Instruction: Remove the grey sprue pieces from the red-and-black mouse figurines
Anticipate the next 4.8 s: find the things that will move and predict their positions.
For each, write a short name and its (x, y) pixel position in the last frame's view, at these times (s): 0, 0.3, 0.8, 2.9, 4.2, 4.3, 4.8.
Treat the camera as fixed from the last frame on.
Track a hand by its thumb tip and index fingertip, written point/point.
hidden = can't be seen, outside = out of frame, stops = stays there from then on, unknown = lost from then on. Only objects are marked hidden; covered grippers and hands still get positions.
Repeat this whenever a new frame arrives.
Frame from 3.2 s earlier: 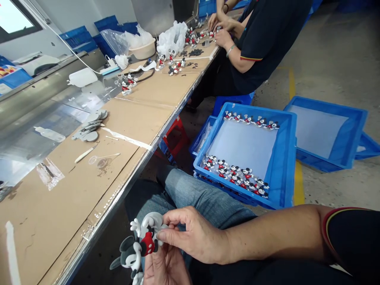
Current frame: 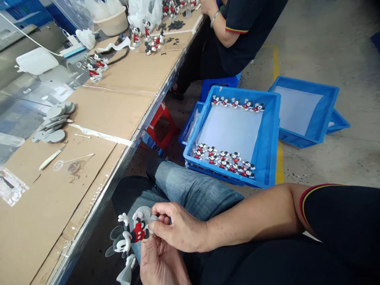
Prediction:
red-and-black mouse figurine with grey base: (137, 233) (137, 232) (137, 232) (138, 258) (138, 218) (138, 215) (139, 207)
right hand: (153, 227)/(159, 228) (153, 226)/(159, 228) (154, 225)/(159, 227) (153, 239)/(153, 242) (147, 225)/(144, 208) (149, 229)/(146, 207) (145, 220)/(147, 209)

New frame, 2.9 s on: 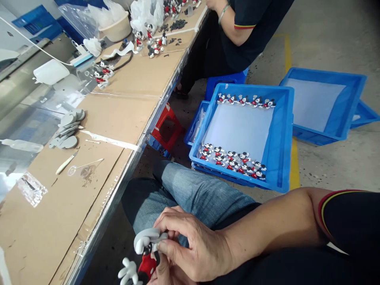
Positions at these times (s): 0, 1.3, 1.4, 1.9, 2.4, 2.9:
red-and-black mouse figurine with grey base: (147, 264) (146, 223) (146, 220) (147, 212) (149, 221) (148, 219)
right hand: (161, 245)/(161, 248) (155, 231)/(151, 213) (156, 234)/(153, 212) (152, 226)/(154, 214) (164, 237)/(157, 220) (161, 236)/(157, 220)

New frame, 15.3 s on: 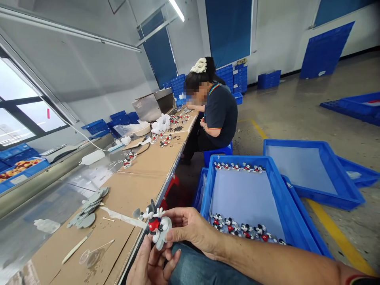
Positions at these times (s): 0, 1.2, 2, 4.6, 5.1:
red-and-black mouse figurine with grey base: (155, 225) (153, 232) (147, 227) (183, 274) (184, 268)
right hand: (164, 242)/(157, 220) (154, 234)/(153, 208) (153, 225)/(147, 218) (176, 278)/(179, 278) unknown

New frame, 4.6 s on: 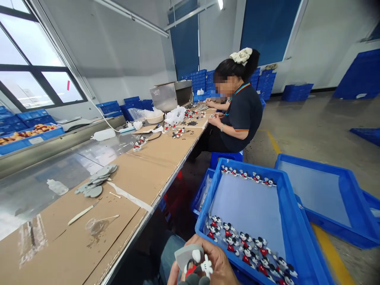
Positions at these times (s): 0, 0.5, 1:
red-and-black mouse figurine with grey base: (193, 268) (190, 261) (187, 257)

